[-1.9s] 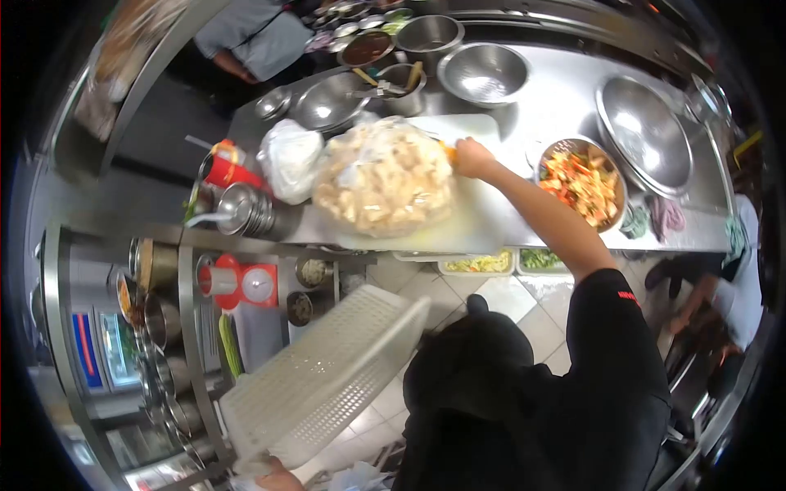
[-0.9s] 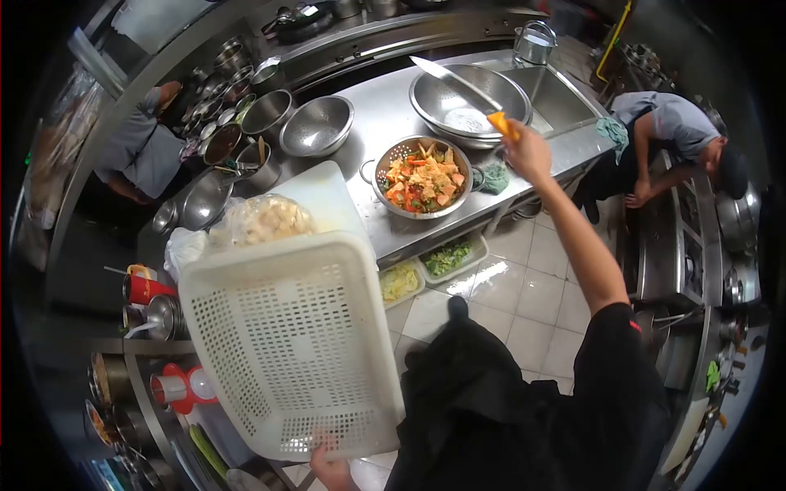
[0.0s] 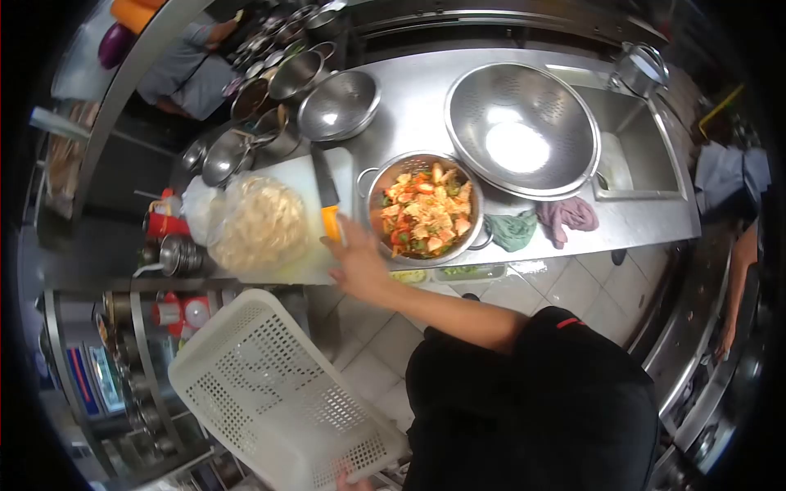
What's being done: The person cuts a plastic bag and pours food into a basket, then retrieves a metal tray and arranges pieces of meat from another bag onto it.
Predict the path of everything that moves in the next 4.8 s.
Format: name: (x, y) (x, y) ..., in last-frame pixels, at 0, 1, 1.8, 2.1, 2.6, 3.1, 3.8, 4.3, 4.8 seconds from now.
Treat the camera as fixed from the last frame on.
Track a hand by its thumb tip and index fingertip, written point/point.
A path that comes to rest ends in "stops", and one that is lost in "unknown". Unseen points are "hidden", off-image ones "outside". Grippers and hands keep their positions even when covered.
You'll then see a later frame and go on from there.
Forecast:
white plastic basket: (282, 393) (361, 361) (381, 375) (385, 401) (404, 279) (471, 218) (461, 208) stops
knife with orange handle: (327, 194) (326, 200) (326, 200) (326, 200) (326, 200) (326, 200) (327, 200) (323, 243) (235, 233)
steel colander of mixed vegetables: (424, 209) (424, 209) (424, 209) (424, 209) (570, 210) (618, 207) stops
stacked large steel bowls: (522, 130) (506, 66) (501, 61) stops
pink cloth: (567, 218) (567, 218) (527, 178) (564, 135) stops
green cloth: (511, 230) (511, 230) (503, 190) (536, 131) (536, 131) hidden hidden hidden hidden
left hand: (352, 465)/(339, 469) (438, 446)/(424, 438) (460, 448)/(440, 439) (473, 456)/(452, 449) (429, 398)/(411, 384) (439, 318)/(446, 305) (232, 228)/(226, 205) (225, 218)/(228, 210) (203, 196)/(205, 207)
right hand: (345, 252)/(339, 224) (558, 89)/(576, 74) (530, 192)/(513, 187) (498, 169)/(496, 162) (607, 208)/(599, 203) (654, 214)/(650, 214) (339, 233)/(334, 207) (320, 301)/(333, 273) (221, 238)/(225, 234)

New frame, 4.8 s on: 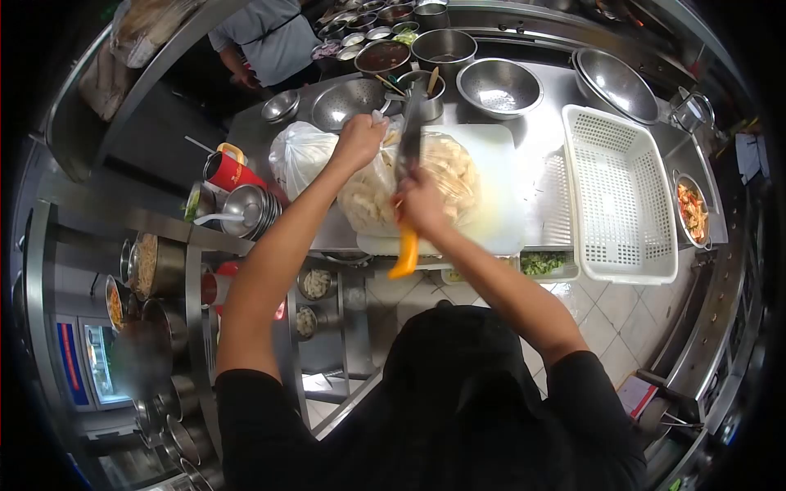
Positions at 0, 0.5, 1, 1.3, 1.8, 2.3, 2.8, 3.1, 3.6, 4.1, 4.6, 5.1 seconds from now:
knife with orange handle: (409, 178) (356, 243) (511, 172) (486, 171) (574, 157) stops
clear plastic bag of pale food pieces: (411, 178) (408, 178) (404, 177) (402, 177) (401, 177) (424, 215) (635, 164) (659, 146) (633, 195) (660, 185) (722, 188) (734, 180)
left hand: (389, 117)/(375, 134) (330, 108)/(325, 128) (276, 184)/(284, 190) (339, 199)/(349, 203) (338, 180)/(358, 183) (342, 238)/(348, 224) (560, 126)/(553, 117) (621, 84)/(630, 87) (619, 133)/(616, 128) (668, 97)/(668, 101) (695, 165)/(678, 136) (737, 184)/(731, 150)
right hand: (404, 176)/(404, 174) (346, 229)/(347, 223) (517, 196)/(523, 185) (484, 181)/(495, 172) (454, 163)/(470, 161) (461, 199)/(477, 189) (674, 162)/(679, 160) (709, 203)/(724, 195) (659, 246)/(658, 228) (695, 198)/(696, 196) (705, 203)/(709, 154) unknown

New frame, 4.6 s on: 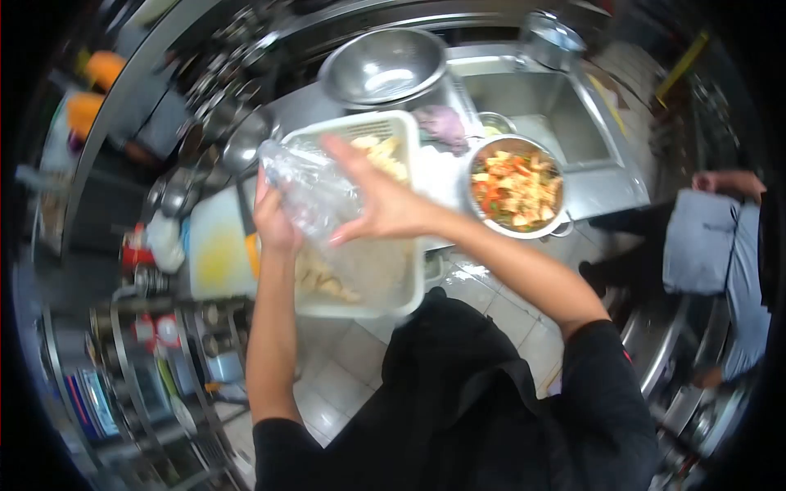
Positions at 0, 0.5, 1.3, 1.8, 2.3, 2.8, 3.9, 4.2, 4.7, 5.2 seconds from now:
white plastic basket: (356, 221) (356, 221) (356, 221) (351, 283) (338, 330) (280, 381) (268, 288) stops
knife with orange handle: (248, 231) (248, 231) (248, 231) (248, 231) (248, 231) (248, 231) (248, 231) (248, 231) (248, 231) (234, 222)
clear plastic bag of pale food pieces: (313, 194) (632, 111) hidden hidden hidden hidden hidden hidden hidden hidden
left hand: (289, 177)/(285, 144) (505, 125)/(481, 66) (314, 368)/(302, 373) (343, 363)/(340, 357) (321, 430)/(324, 427) (276, 431)/(277, 429) (294, 319)/(296, 318) (297, 388)/(303, 386) (235, 361)/(237, 356) (115, 282)/(117, 278)
right hand: (340, 216)/(333, 134) (668, 102)/(677, 103) (622, 110)/(616, 109) (372, 209)/(358, 198) (352, 261)/(349, 250) (290, 326)/(290, 318) (340, 330)/(343, 329) (353, 377)/(361, 378) (172, 301)/(173, 296) (246, 258)/(236, 241)

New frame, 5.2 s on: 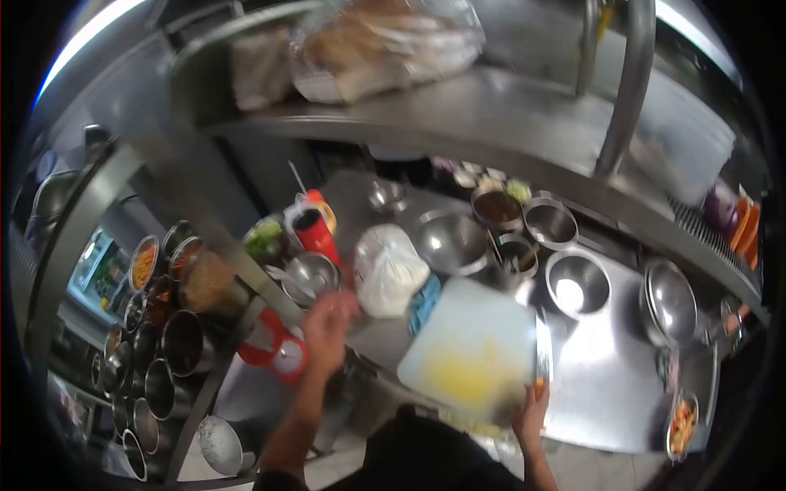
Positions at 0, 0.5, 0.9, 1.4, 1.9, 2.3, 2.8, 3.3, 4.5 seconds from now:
knife with orange handle: (542, 362) (541, 369) (515, 368) stops
rectangular metal tray: (215, 74) (215, 74) (215, 74) (205, 74) outside (445, 462) (586, 461) (596, 404) (596, 404)
crinkled clear bag of meat slabs: (387, 49) (387, 49) (387, 49) (387, 49) (387, 49) (387, 49) (387, 49) hidden (354, 38)
left hand: (347, 306)/(353, 301) (411, 332)/(415, 335) (383, 327)/(389, 327) (334, 370)/(340, 365) (306, 391)/(310, 383) outside/(261, 465) (537, 464)/(536, 453) (532, 468)/(536, 443) (264, 133)/(242, 103)
right hand: (519, 400)/(527, 380) (533, 397)/(546, 377) (451, 320)/(449, 295) (191, 47)/(179, 39) unknown

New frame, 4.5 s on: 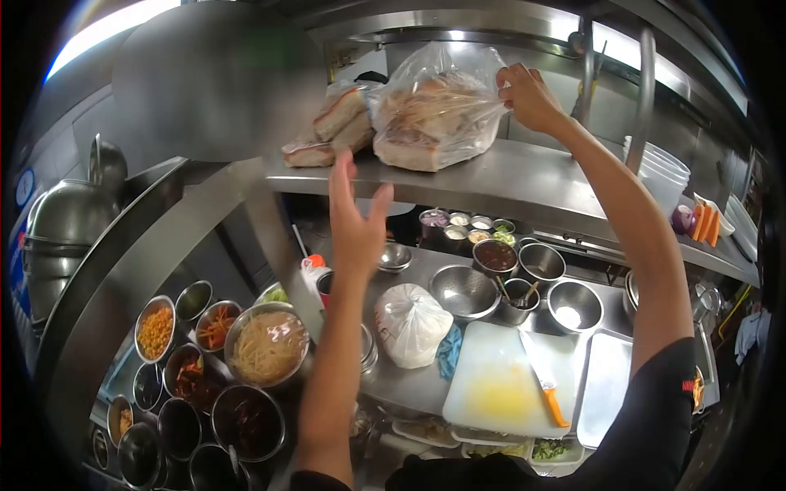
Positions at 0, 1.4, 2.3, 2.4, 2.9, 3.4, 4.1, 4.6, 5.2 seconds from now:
knife with orange handle: (544, 381) (544, 381) (544, 381) (544, 381) (544, 381) (544, 381) (575, 355) (575, 360) (536, 359)
clear plastic bag of meat blocks: (329, 126) (333, 117) (368, 143) (376, 158) (544, 402) (506, 392) (519, 374) stops
crinkled clear bag of meat slabs: (436, 113) (538, 120) (538, 120) (538, 120) hidden hidden hidden hidden hidden
left hand: (387, 190)/(352, 155) (363, 479)/(359, 474) (372, 352)/(372, 319) (340, 303)/(363, 262) (387, 374)/(418, 343) (486, 429)/(502, 414) (511, 368)/(516, 344) (510, 351)/(512, 347) (512, 350)/(511, 345)
right hand: (510, 101)/(507, 100) (315, 57)/(331, 55) (381, 57)/(386, 59) (398, 65)/(405, 65) (553, 318)/(554, 307) (520, 360)/(522, 356) (593, 368)/(593, 350) (595, 363)/(593, 359) (538, 375)/(538, 366)

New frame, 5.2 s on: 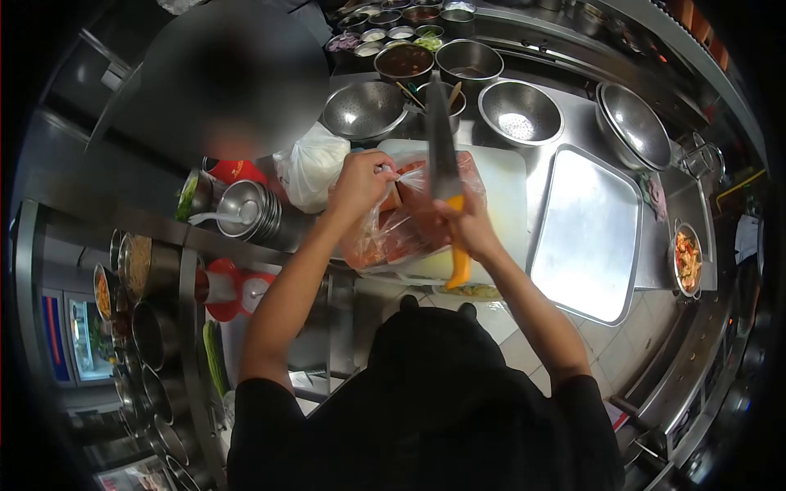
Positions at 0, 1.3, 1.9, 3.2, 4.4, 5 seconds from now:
knife with orange handle: (447, 182) (369, 244) (331, 265) (518, 216) stops
clear plastic bag of meat blocks: (411, 211) (350, 196) (354, 202) (662, 258) (485, 206) (416, 204)
left hand: (395, 174)/(392, 167) (251, 191)/(244, 188) (231, 214)/(223, 215) (665, 307)/(673, 296) (451, 252)/(457, 244) (462, 260)/(470, 252)
right hand: (439, 207)/(443, 193) (384, 289)/(388, 261) (350, 297)/(351, 275) (690, 296)/(695, 287) (444, 205)/(439, 166) (482, 165)/(477, 160)

